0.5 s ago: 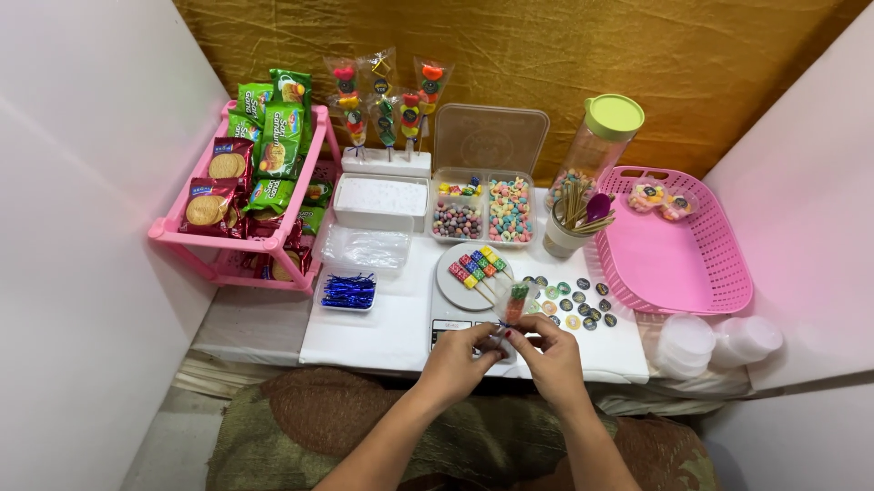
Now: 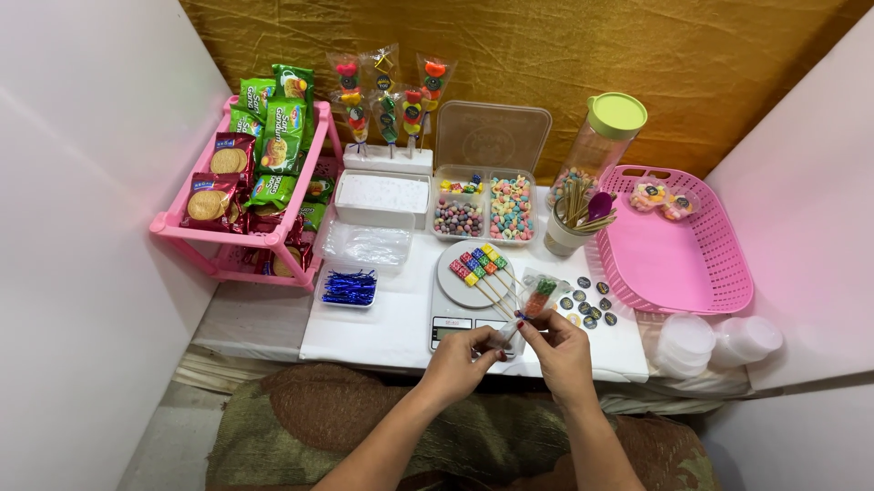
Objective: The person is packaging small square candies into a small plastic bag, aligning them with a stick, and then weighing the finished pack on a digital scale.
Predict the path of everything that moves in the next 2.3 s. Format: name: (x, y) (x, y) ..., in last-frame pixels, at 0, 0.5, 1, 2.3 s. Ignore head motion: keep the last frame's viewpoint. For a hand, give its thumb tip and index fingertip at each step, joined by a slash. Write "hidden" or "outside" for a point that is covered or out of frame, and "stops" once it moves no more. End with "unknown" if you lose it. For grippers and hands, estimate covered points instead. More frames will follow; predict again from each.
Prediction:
bagged red and green candy skewer: (535, 303) (524, 258) (439, 149) (418, 159)
left hand: (497, 355)/(505, 350) (460, 331)/(465, 313) (416, 307)/(422, 296) (416, 307)/(420, 298)
right hand: (521, 327)/(521, 320) (504, 276)/(506, 272) (432, 164)/(433, 159) (419, 177)/(422, 172)

